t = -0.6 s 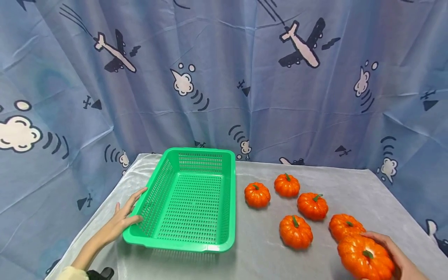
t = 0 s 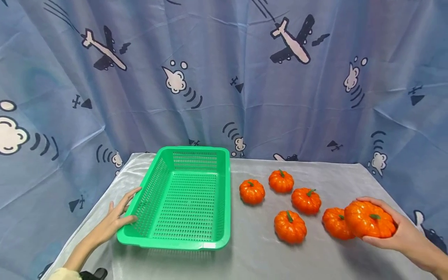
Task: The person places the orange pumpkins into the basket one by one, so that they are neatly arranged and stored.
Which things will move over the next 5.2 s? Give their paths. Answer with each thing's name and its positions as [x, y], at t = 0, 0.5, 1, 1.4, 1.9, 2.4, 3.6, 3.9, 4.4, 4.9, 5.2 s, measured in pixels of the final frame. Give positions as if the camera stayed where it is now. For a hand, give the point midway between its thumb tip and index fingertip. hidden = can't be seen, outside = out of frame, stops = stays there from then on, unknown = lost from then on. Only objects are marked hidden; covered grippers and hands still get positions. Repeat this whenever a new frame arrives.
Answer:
orange pumpkin: [370, 220] [345, 189] [306, 165] [273, 153] [232, 143] [189, 138] [179, 171] [174, 174] stops
right hand: [364, 214] [344, 185] [305, 164] [273, 153] [234, 142] [192, 136] [184, 167] [183, 171] [184, 172] [191, 144] unknown

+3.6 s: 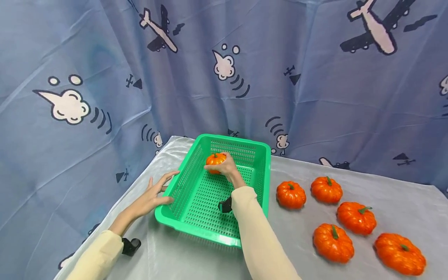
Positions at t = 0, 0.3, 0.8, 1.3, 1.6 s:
right hand: [221, 159] [220, 163] [221, 164] [234, 137] unknown

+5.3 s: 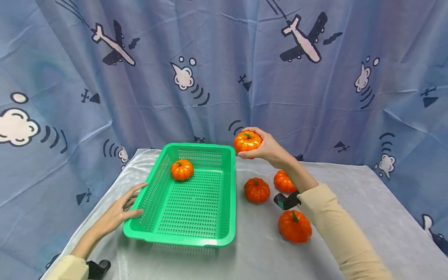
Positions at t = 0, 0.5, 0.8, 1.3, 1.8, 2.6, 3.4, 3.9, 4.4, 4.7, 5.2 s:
orange pumpkin: [248, 142] [224, 136] [209, 134] [177, 142] [170, 163] [164, 194] [167, 200] stops
right hand: [248, 143] [224, 136] [209, 134] [180, 143] [172, 164] [168, 197] [172, 202] [186, 164] [314, 193] [327, 214] [320, 202]

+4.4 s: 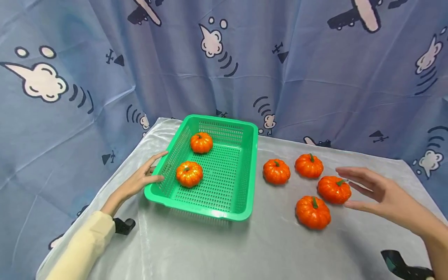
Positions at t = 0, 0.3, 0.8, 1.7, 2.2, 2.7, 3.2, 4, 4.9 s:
orange pumpkin: [334, 190] [334, 190] [334, 190] [331, 187] [352, 182] [373, 170] [347, 157] [275, 130] [205, 131]
right hand: [346, 185] [355, 208] [348, 194] [333, 179] [356, 178] [372, 167] [347, 154] [277, 129] [208, 132]

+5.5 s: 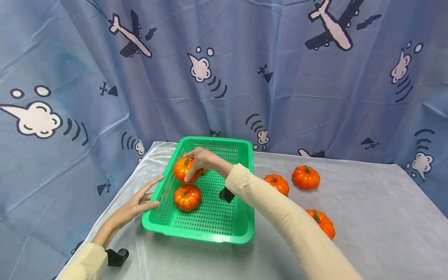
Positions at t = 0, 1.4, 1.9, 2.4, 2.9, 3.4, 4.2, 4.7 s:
orange pumpkin: [187, 169] [188, 183] [191, 184] stops
right hand: [191, 169] [194, 177] [197, 178] [198, 180] [200, 166] [253, 161] [371, 213] [343, 217]

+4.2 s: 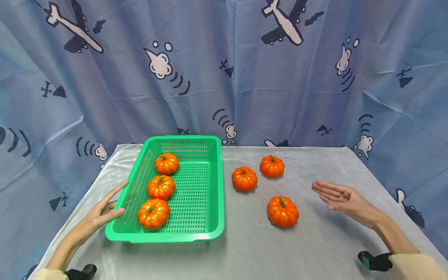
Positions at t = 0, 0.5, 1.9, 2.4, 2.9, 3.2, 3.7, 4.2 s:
orange pumpkin: [283, 212] [283, 212] [267, 151] [235, 140] [206, 150] [197, 156] [191, 163] [195, 168]
right hand: [326, 192] [304, 198] [269, 149] [239, 136] [212, 145] [203, 151] [196, 159] [202, 168]

